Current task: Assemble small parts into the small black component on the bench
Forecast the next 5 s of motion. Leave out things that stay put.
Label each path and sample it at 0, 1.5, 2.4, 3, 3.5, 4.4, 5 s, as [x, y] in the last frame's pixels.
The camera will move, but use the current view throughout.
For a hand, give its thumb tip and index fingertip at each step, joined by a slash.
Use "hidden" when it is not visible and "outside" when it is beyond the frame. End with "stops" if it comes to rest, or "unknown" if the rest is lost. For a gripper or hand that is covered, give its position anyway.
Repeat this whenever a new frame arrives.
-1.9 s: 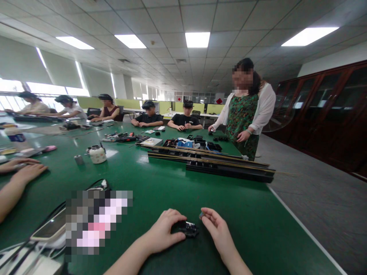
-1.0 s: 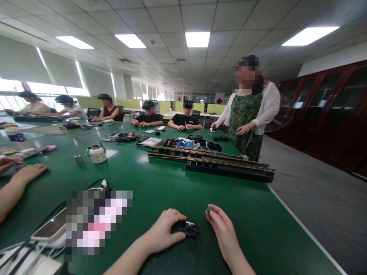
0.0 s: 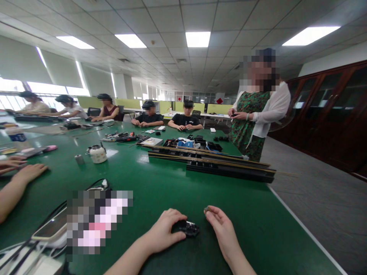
tiny gray metal part: [206, 210] [189, 223] [189, 229] stops
left hand: [185, 237]/[188, 220] [182, 226]/[186, 213] [179, 234]/[187, 222] stops
right hand: [207, 211]/[207, 207] [200, 220]/[197, 211] [205, 220]/[200, 213] stops

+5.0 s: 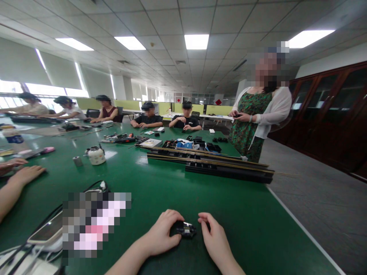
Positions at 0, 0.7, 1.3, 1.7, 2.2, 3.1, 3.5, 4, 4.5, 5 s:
tiny gray metal part: [187, 230] [187, 230] [187, 229] [187, 229] [187, 230] [199, 218] [202, 214] [206, 210] stops
right hand: [203, 220]/[198, 217] [202, 221]/[197, 217] [201, 220]/[196, 218] [197, 221]/[194, 211] [188, 239]/[186, 231] [198, 220]/[198, 217] [203, 214]/[202, 209] [207, 212]/[206, 208] [208, 211]/[208, 209] [210, 210]/[209, 207]

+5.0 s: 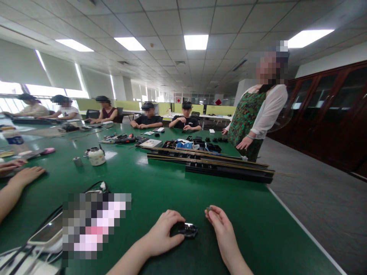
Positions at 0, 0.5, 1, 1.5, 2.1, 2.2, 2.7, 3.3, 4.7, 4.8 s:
tiny gray metal part: [208, 209] [207, 209] [206, 210] [200, 214] [188, 228] [188, 231] stops
right hand: [210, 210]/[209, 207] [211, 209]/[209, 206] [208, 211]/[208, 207] [201, 217]/[200, 212] [190, 233]/[188, 227] [189, 236]/[186, 230] [190, 238]/[186, 233] [191, 238]/[188, 233] [198, 219]/[194, 217] [199, 219]/[193, 217]

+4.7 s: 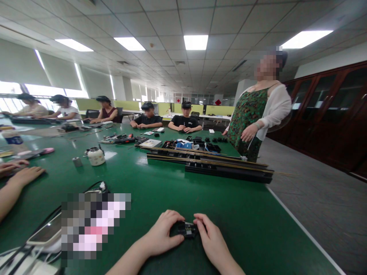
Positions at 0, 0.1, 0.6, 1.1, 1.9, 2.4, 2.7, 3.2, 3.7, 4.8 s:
tiny gray metal part: [189, 231] [189, 231] [188, 230] [189, 231] [189, 231] [189, 230] [189, 230] [188, 229] [190, 229] [203, 214]
right hand: [197, 219]/[193, 217] [198, 219]/[193, 217] [198, 219]/[193, 217] [198, 219]/[193, 217] [198, 219]/[193, 218] [198, 220]/[193, 218] [198, 220]/[193, 218] [190, 234]/[188, 227] [193, 239]/[189, 232] [204, 218]/[204, 211]

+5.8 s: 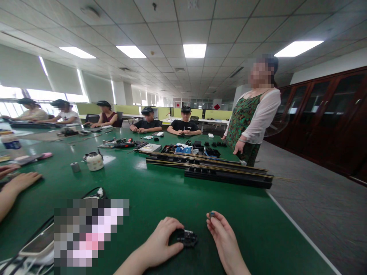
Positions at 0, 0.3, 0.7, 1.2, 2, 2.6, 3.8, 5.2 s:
small black plastic component: [185, 238] [185, 238] [184, 238] [182, 238] [179, 238] [177, 238] [184, 236] [191, 238]
tiny gray metal part: [211, 215] [212, 213] [211, 212] [210, 212] [197, 219] [180, 236] [185, 238] [193, 239]
left hand: [179, 247]/[186, 233] [179, 247]/[186, 232] [179, 247]/[184, 232] [176, 248]/[183, 232] [175, 249]/[180, 232] [174, 249]/[179, 232] [171, 244]/[183, 228] [183, 245]/[191, 230]
right hand: [213, 216]/[212, 213] [213, 216]/[212, 212] [214, 215]/[212, 213] [213, 215]/[211, 212] [199, 221]/[198, 216] [182, 243]/[179, 237] [191, 244]/[187, 228] [200, 245]/[195, 231]

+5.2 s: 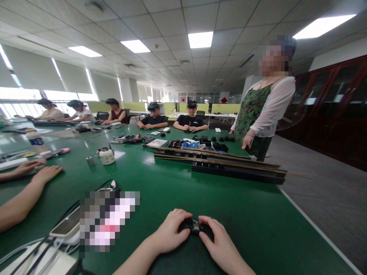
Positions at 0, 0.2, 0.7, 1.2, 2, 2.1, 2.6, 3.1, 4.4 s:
small black plastic component: [194, 226] [206, 230] [208, 237] [202, 242] [183, 222] [182, 222] [183, 227] [183, 225] [186, 222]
tiny gray metal part: [196, 227] [208, 232] [210, 240] [204, 244] [184, 223] [184, 224] [188, 229] [189, 225] [203, 207]
left hand: [186, 232]/[194, 218] [200, 238]/[205, 222] [202, 247]/[207, 232] [192, 250]/[202, 234] [174, 229]/[184, 216] [175, 229]/[184, 215] [179, 237]/[186, 217] [181, 235]/[186, 220] [182, 230]/[187, 216]
right hand: [203, 233]/[198, 219] [216, 238]/[209, 223] [218, 247]/[212, 229] [211, 252]/[206, 234] [189, 230]/[187, 216] [188, 231]/[186, 218] [189, 236]/[187, 230] [191, 229]/[189, 225] [203, 207]/[205, 204]

